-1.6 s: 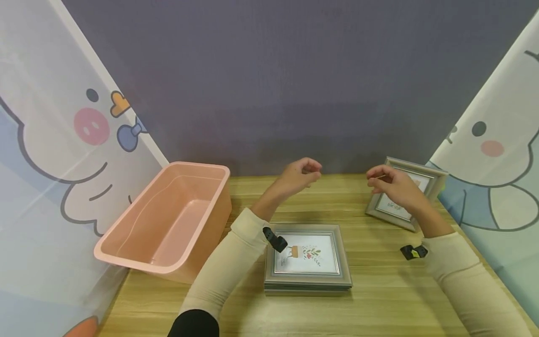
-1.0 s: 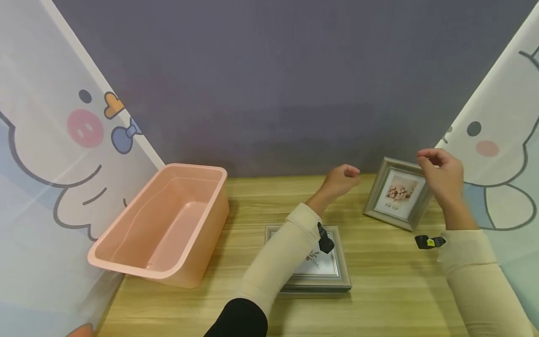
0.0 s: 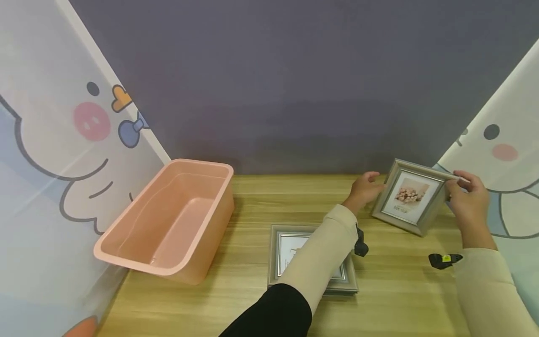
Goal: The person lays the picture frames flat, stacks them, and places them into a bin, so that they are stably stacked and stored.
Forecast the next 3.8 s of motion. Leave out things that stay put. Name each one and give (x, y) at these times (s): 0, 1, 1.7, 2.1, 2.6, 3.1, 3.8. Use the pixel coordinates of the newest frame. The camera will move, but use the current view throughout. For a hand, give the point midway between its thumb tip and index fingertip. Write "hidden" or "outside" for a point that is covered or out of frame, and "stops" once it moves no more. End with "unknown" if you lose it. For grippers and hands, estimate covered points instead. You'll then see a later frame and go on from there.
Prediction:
silver picture frame with pink bouquet print: (411, 197) (409, 199) (415, 194) (413, 191) (402, 184) (374, 178) (337, 182)
left hand: (389, 179) (392, 187) (395, 182) (394, 177) (389, 165) (371, 157) (350, 162)
right hand: (457, 175) (456, 178) (464, 172) (465, 172) (458, 174) (421, 184) (375, 197)

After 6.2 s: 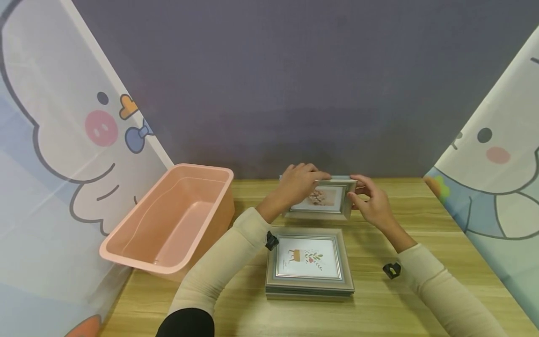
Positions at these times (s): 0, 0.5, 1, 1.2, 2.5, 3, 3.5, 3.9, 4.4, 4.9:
left hand: (327, 182) (312, 178) (299, 176) (296, 174) (291, 167) (291, 167) (292, 169) (291, 173) (291, 177) (286, 173)
right hand: (353, 187) (359, 186) (364, 187) (364, 187) (362, 187) (362, 187) (363, 187) (363, 186) (363, 184) (359, 180)

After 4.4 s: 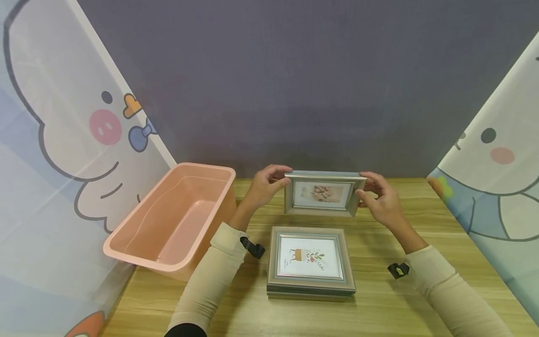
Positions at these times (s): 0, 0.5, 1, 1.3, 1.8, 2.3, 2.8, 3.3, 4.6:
silver picture frame with pink bouquet print: (323, 194) (319, 197) (315, 220) (312, 234) (311, 246) (311, 249) stops
left hand: (291, 177) (286, 172) (281, 191) (278, 206) (276, 220) (278, 223) (277, 225) (273, 220) (212, 208)
right hand: (363, 184) (359, 180) (350, 197) (345, 211) (341, 224) (341, 229) stops

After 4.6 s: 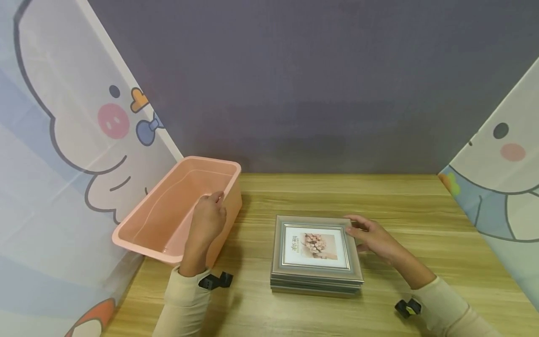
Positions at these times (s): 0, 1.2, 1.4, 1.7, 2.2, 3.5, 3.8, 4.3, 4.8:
pink plastic bin: (184, 213) (198, 206) (204, 204) (217, 199) (238, 192) (298, 181) (311, 180) (319, 179) (319, 180)
left hand: (218, 202) (225, 203) (231, 203) (239, 202) (254, 201) (301, 195) (315, 196) (324, 196) (305, 195)

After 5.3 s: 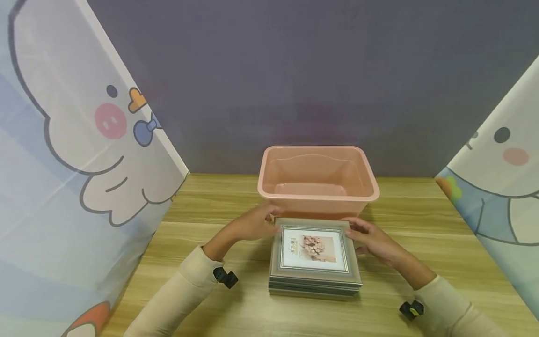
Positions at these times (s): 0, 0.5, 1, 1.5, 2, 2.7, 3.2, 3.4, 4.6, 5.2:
silver picture frame with pink bouquet print: (313, 248) (313, 248) (315, 252) (315, 253) (315, 252) (314, 248) (317, 243) (319, 240) (320, 211) (321, 174)
stack of picture frames: (313, 287) (313, 287) (314, 290) (314, 290) (314, 289) (314, 287) (319, 284) (321, 283) (323, 264) (325, 228)
left hand: (283, 222) (279, 231) (277, 233) (276, 235) (273, 236) (272, 235) (273, 228) (272, 224) (263, 192) (261, 155)
right hand: (347, 229) (347, 230) (354, 239) (358, 245) (358, 244) (356, 240) (364, 231) (367, 227) (379, 196) (382, 155)

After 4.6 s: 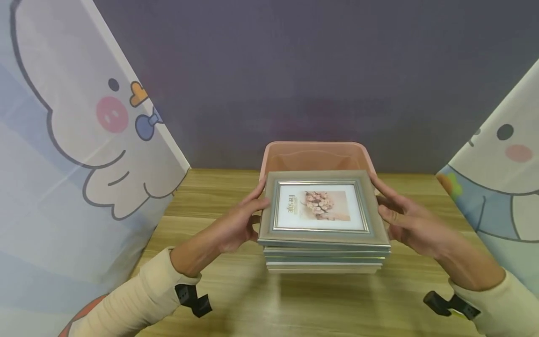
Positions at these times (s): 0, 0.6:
silver picture frame with pink bouquet print: (322, 206) (323, 170)
stack of picture frames: (324, 258) (327, 223)
left hand: (266, 187) (264, 150)
right hand: (381, 191) (385, 150)

